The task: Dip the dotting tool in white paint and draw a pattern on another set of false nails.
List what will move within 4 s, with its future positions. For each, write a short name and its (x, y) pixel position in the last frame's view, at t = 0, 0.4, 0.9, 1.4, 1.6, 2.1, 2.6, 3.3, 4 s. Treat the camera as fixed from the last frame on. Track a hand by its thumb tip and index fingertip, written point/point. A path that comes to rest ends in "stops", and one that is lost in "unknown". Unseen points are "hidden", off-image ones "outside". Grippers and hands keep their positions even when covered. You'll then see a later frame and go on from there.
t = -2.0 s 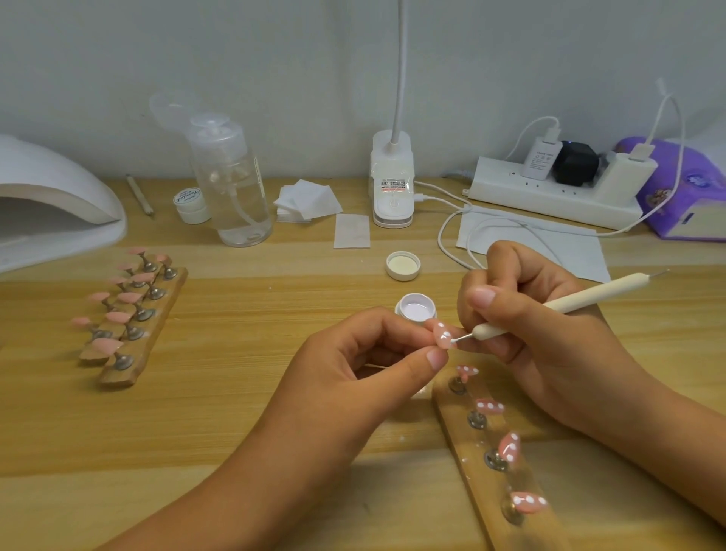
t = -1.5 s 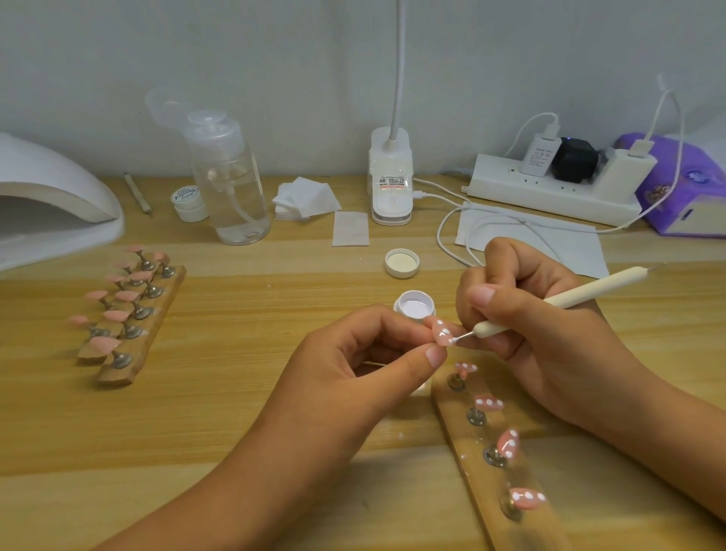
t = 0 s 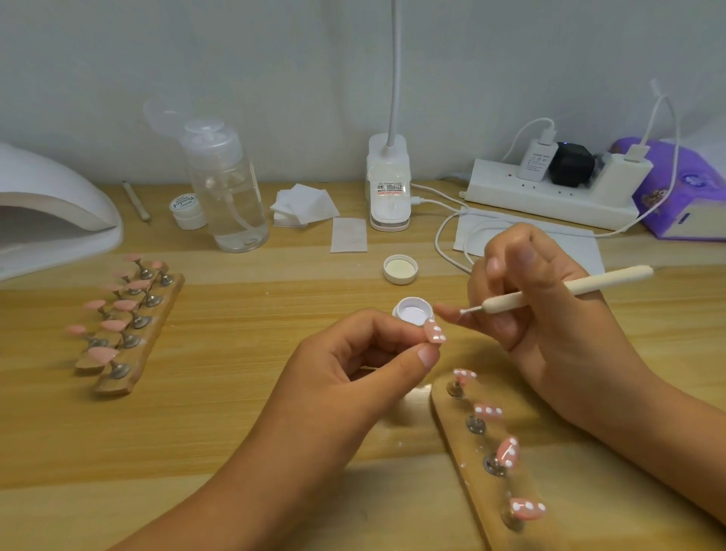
cream dotting tool: (561, 291) (527, 254) (474, 269) (505, 257) (552, 243) (549, 301) (551, 306) (548, 310) (552, 288)
polka-dot pink false nail on metal peg: (434, 332) (400, 300) (377, 286) (378, 287) (392, 297) (429, 328) (432, 331) (431, 331) (446, 348)
left hand: (438, 357)/(445, 349) (403, 321)/(414, 306) (379, 304)/(390, 287) (397, 302)/(394, 288) (400, 319)/(409, 300) (436, 353)/(437, 350) (439, 358)/(440, 353) (437, 357)/(442, 352) (459, 371)/(454, 361)
right hand: (516, 252)/(500, 282) (459, 263)/(440, 272) (417, 292)/(412, 302) (433, 275)/(425, 287) (460, 257)/(479, 254) (465, 288)/(507, 305) (469, 298)/(507, 313) (467, 301)/(502, 316) (508, 249)/(491, 283)

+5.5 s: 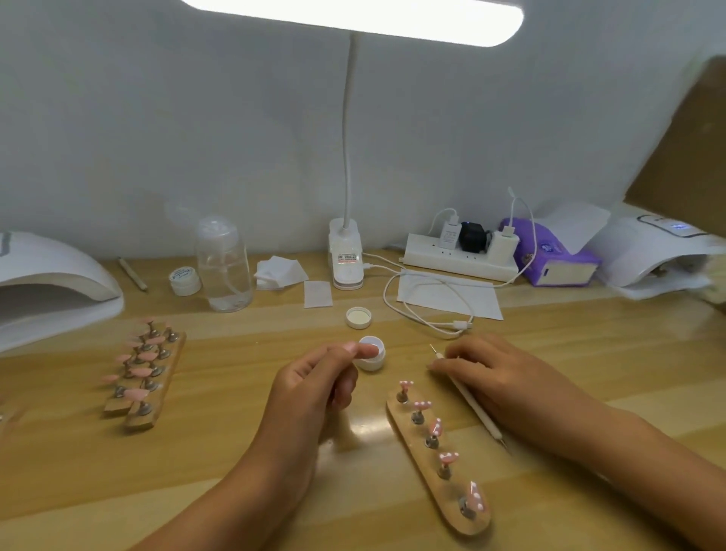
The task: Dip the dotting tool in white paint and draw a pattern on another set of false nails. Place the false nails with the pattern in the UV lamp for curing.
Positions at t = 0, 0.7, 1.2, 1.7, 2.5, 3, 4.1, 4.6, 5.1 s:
cream dotting tool: (468, 395) (439, 364) stops
polka-dot pink false nail on metal peg: (473, 499) (473, 499) outside (651, 342) (651, 342) (651, 342) (651, 342) (678, 346) hidden
rounded wooden holder with polka-dot nails: (437, 457) (433, 447) (679, 391) (624, 322) (624, 322) (624, 322) (620, 323) (656, 328) (707, 281)
wooden holder with decorated nails: hidden hidden hidden (684, 259) (693, 285) (709, 291) hidden hidden hidden
right hand: (464, 400)/(427, 361) (457, 516)/(455, 490) (672, 448)/(707, 430) (662, 323)/(660, 316) (689, 301)/(677, 306) (686, 320)/(672, 303) (673, 375)/(645, 338) (658, 360)/(693, 351) (690, 296)/outside

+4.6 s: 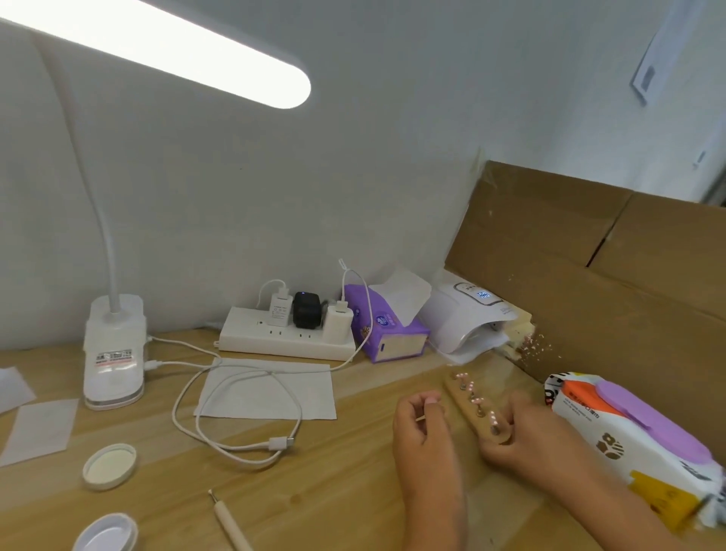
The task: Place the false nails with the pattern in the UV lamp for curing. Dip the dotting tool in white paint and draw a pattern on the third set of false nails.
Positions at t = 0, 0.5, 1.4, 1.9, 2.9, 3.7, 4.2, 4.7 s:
cream dotting tool: (230, 527) (230, 527) (230, 527) (230, 527) (230, 527) (230, 527) (254, 464) (276, 409)
rounded wooden holder with polka-dot nails: (476, 409) (507, 350) (484, 341) (479, 338) hidden hidden hidden hidden
left hand: (428, 400)/(442, 395) (432, 399)/(445, 395) (457, 408)/(470, 406) (457, 412)/(473, 409) unknown
right hand: (482, 439)/(506, 426) (498, 363)/(527, 354) (476, 346)/(482, 352) (497, 343)/(495, 334) unknown

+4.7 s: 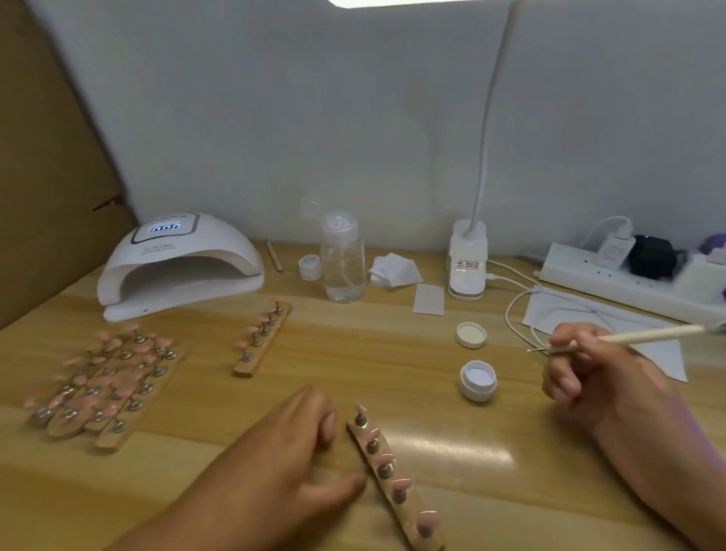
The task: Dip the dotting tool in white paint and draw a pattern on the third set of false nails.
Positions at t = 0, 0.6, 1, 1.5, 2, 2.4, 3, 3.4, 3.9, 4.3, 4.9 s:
cream dotting tool: (630, 337) (599, 349) (593, 346) (610, 369) (625, 398) (622, 394) (618, 395) stops
narrow wooden holder with pink nails: (394, 483) (523, 500) (520, 492) stops
small pink false nail on metal peg: (361, 416) (516, 452) (517, 451) (510, 418) (512, 414) (515, 416) stops
left hand: (377, 486)/(332, 445) (504, 482)/(528, 448) (519, 461)/(519, 453) (510, 433)/(518, 432) (512, 427)/(518, 424) (512, 432)/(515, 426) stops
right hand: (570, 335)/(551, 349) (552, 350)/(543, 348) (546, 352)/(541, 357) (551, 376)/(551, 378) (537, 385)/(570, 393) (544, 383)/(575, 395) (544, 386)/(576, 397) (534, 390)/(576, 395) (533, 393)/(570, 396) (540, 386)/(571, 397) (541, 386)/(569, 396)

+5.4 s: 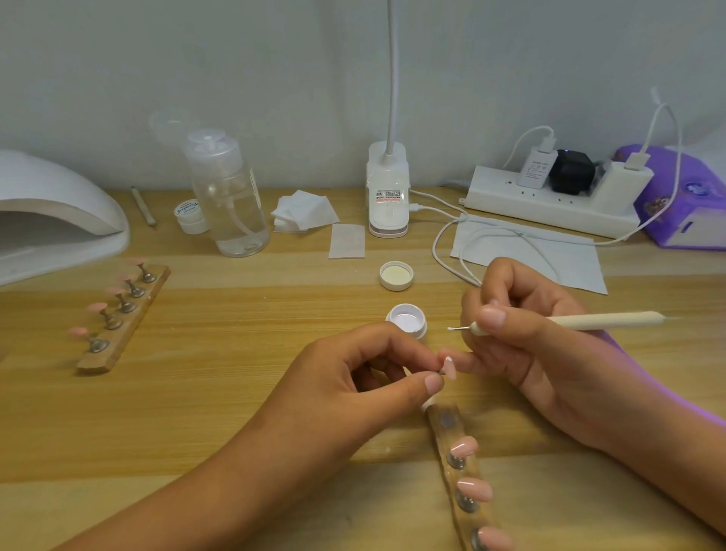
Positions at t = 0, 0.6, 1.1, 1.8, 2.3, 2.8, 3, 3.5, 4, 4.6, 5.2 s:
cream dotting tool: (566, 324) (555, 319) (553, 321) (549, 324) (550, 322) (551, 323) (549, 323) (560, 306) (529, 291) (512, 278) (476, 283)
small pink false nail on metal peg: (449, 368) (448, 364) (449, 367) (448, 368) (450, 369) (450, 369) (450, 369) (447, 363) (363, 287) (380, 297) (391, 303)
small open jar of white paint: (406, 320) (406, 320) (406, 320) (406, 320) (406, 320) (406, 320) (406, 320) (406, 320) (403, 327) (417, 342) (417, 342)
left hand: (448, 387)/(453, 380) (445, 388)/(450, 377) (449, 389)/(452, 377) (448, 390)/(450, 378) (449, 390)/(454, 377) (448, 389)/(452, 378) (448, 388)/(453, 377) (445, 387)/(449, 375) (373, 295)/(378, 299) (385, 307)/(390, 309) (400, 321)/(403, 317)
right hand: (474, 322)/(498, 317) (462, 310)/(517, 331) (471, 315)/(514, 332) (464, 318)/(508, 333) (470, 320)/(507, 334) (467, 329)/(510, 335) (465, 327)/(511, 334) (521, 263)/(496, 307) (478, 295)/(472, 287) (476, 280)/(453, 298) (445, 302)/(431, 307)

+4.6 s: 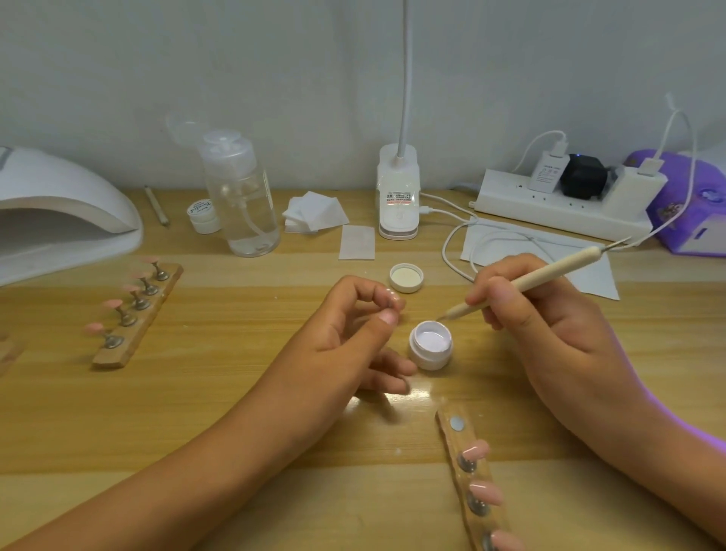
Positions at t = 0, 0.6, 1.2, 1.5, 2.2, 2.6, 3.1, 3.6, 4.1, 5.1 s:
cream dotting tool: (526, 282) (490, 287) (489, 287) (497, 279) (582, 325) (576, 331) (573, 332) (571, 333) (576, 326) (487, 289)
small pink false nail on metal peg: (392, 299) (404, 304) (402, 308) (406, 309) (446, 347) (452, 351) (450, 353) (450, 353) (449, 351) (402, 301)
left hand: (397, 309)/(402, 310) (413, 323)/(417, 318) (410, 329)/(420, 323) (413, 328)/(423, 323) (451, 366)/(446, 359) (446, 373)/(448, 366) (446, 370)/(449, 370) (447, 372)/(452, 369) (446, 369)/(450, 367) (403, 318)/(417, 310)
right hand: (489, 283)/(466, 301) (458, 305)/(443, 309) (455, 303)/(446, 309) (460, 293)/(449, 301) (489, 316)/(537, 327) (493, 320)/(528, 335) (489, 326)/(522, 338) (488, 324)/(521, 337) (502, 308)/(523, 322) (445, 317)/(434, 325)

